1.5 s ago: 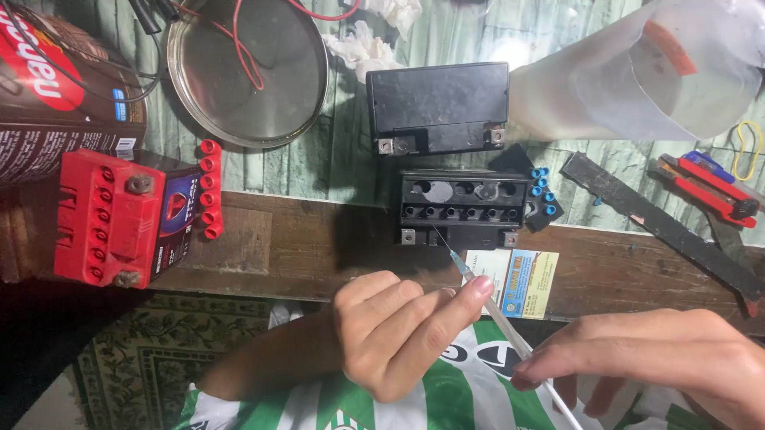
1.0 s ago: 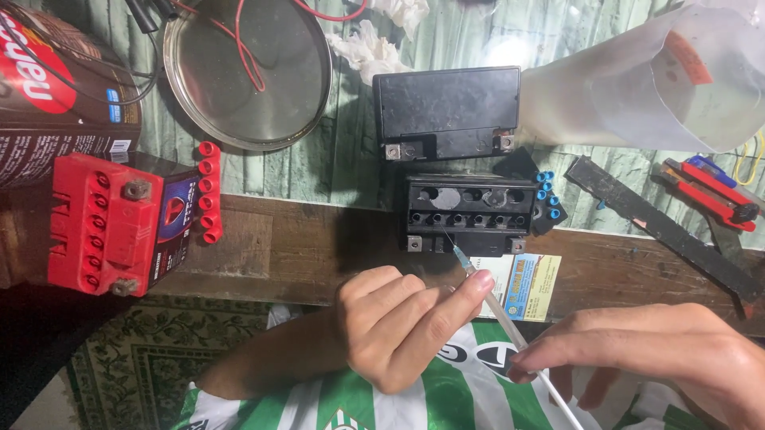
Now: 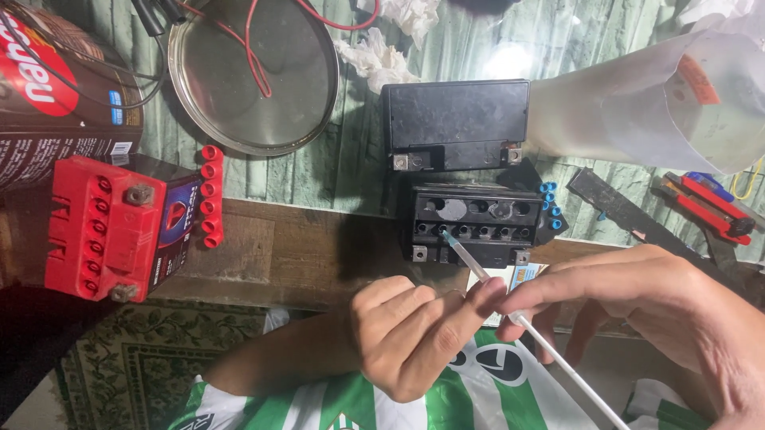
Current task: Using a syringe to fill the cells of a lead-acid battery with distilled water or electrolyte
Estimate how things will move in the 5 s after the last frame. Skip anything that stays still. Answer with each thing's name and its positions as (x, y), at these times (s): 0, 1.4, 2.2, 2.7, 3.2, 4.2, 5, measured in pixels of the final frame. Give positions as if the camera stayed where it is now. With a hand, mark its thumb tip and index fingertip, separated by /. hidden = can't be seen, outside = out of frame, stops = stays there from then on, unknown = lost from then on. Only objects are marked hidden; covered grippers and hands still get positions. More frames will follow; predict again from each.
thin syringe with white plunger: (502, 299) (488, 279) (481, 272) (484, 273) (694, 338) hidden hidden
left hand: (514, 314)/(494, 279) (501, 304)/(497, 281) (503, 299)/(496, 277) (487, 303)/(495, 277) (486, 289)/(496, 257) unknown
right hand: outside/(495, 319) (581, 389)/(498, 326) (535, 351)/(508, 333) (538, 342)/(513, 327) outside/(759, 367) outside outside

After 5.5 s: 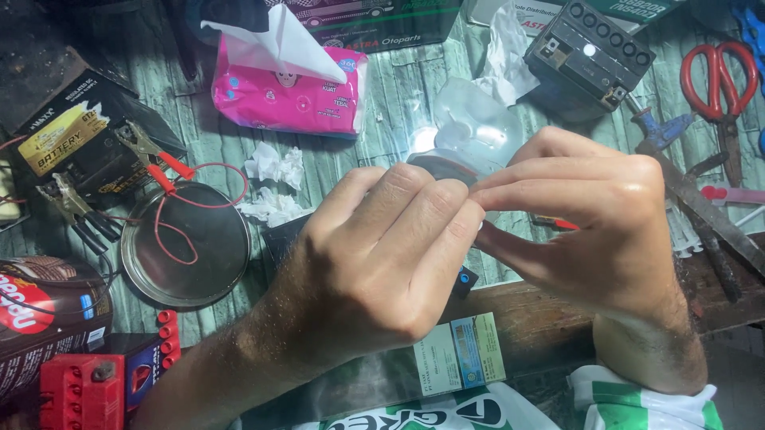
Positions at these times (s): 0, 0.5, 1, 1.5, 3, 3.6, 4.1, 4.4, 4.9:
thin syringe with white plunger: hidden hidden (448, 217) (517, 252) (429, 422) (412, 419) (390, 410) (372, 402) (354, 389)
left hand: (466, 201)/(464, 203) (469, 234)/(477, 217) (468, 271)/(475, 262) (489, 255)/(499, 218) (415, 429)/(414, 409) outside/(399, 404) (382, 399)/(379, 392) (372, 390)/(367, 378) (366, 379)/(360, 371)
right hand: (461, 203)/(474, 209) (458, 204)/(474, 206) (473, 198)/(453, 211) (474, 222)/(496, 215) outside/(472, 429) outside/(449, 429) outside/(432, 417) outside/(409, 400) outside/(384, 389)

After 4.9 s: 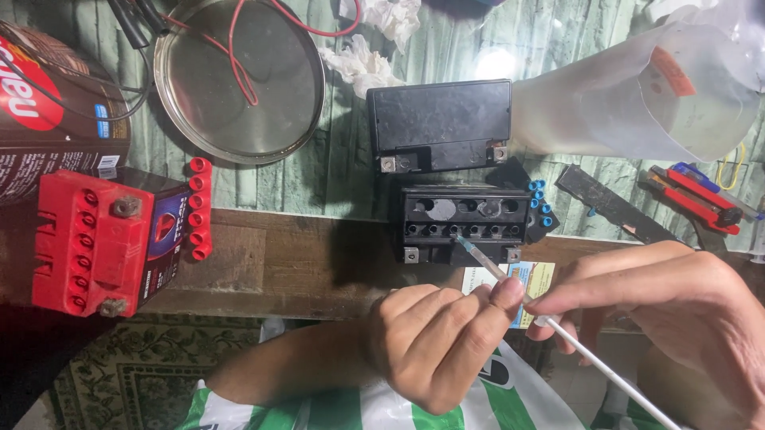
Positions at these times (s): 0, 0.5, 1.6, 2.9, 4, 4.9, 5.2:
thin syringe with white plunger: (526, 300) (523, 293) (522, 294) (502, 277) outside hidden hidden
left hand: (513, 292)/(512, 282) (513, 293)/(506, 277) (512, 295)/(507, 275) (505, 290)/(507, 280) outside outside outside
right hand: (751, 411)/(528, 308) (716, 399)/(523, 314) (640, 392)/(523, 307) (563, 340)/(528, 318) outside outside outside

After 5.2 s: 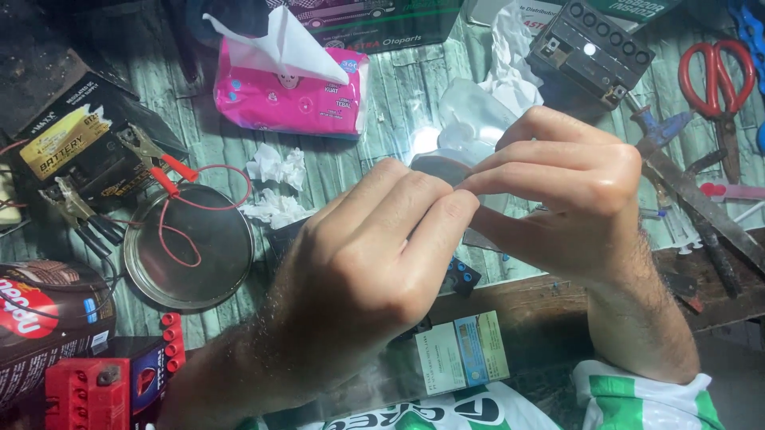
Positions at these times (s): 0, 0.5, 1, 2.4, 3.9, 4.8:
thin syringe with white plunger: hidden hidden (449, 200) (567, 379) (430, 405) (384, 387)
left hand: (436, 180)/(446, 222) (448, 195)/(452, 232) (452, 233)/(474, 232) (421, 419)/(463, 343) (401, 385)/(399, 377) (358, 380)/(368, 354)
right hand: (444, 185)/(469, 194) (451, 178)/(463, 195) (443, 183)/(456, 195) (526, 391)/(533, 371) outside (424, 381)/(428, 407)

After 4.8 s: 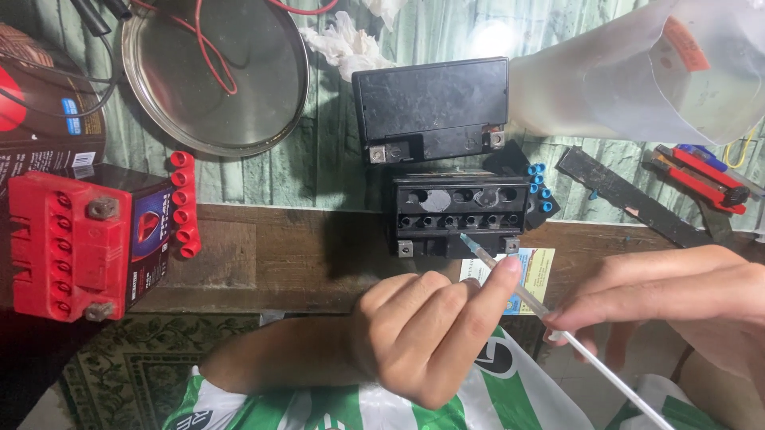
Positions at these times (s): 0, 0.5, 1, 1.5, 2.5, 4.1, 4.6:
thin syringe with white plunger: (537, 308) (513, 286) (507, 282) (507, 281) (498, 273) outside hidden
left hand: (497, 292)/(509, 263) (498, 271)/(502, 258) (499, 278)/(499, 257) (501, 274)/(498, 256) (494, 281)/(492, 256) (701, 186)/outside unknown
right hand: (728, 330)/(552, 338) (729, 318)/(516, 301) (666, 294)/(511, 315) (657, 292)/(519, 322) (558, 343)/(507, 316) outside outside

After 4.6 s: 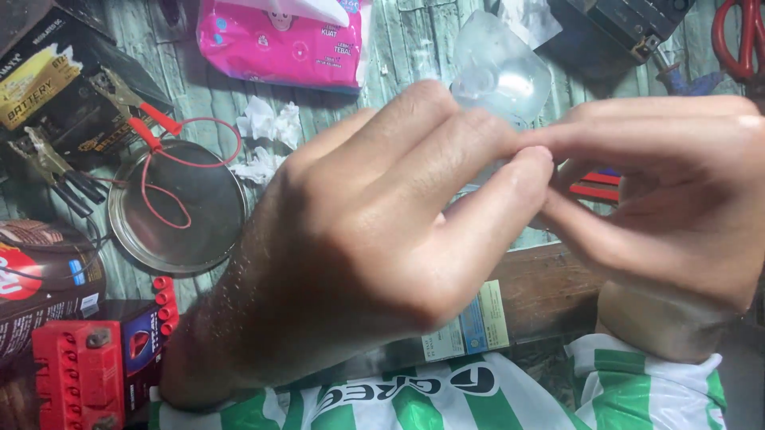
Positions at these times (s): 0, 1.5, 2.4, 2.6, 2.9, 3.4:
thin syringe with white plunger: hidden hidden (477, 169) (477, 169) (482, 166) (511, 155)
left hand: (489, 140)/(474, 186) (513, 157)/(479, 207) (531, 192)/(507, 225) (523, 190)/(504, 215) (543, 192)/(531, 197) (462, 98)/(488, 98)
right hand: (511, 165)/(509, 158) (530, 134)/(515, 177) (460, 164)/(475, 164) (457, 158)/(469, 160) (464, 143)/(476, 154) (482, 161)/(504, 141)

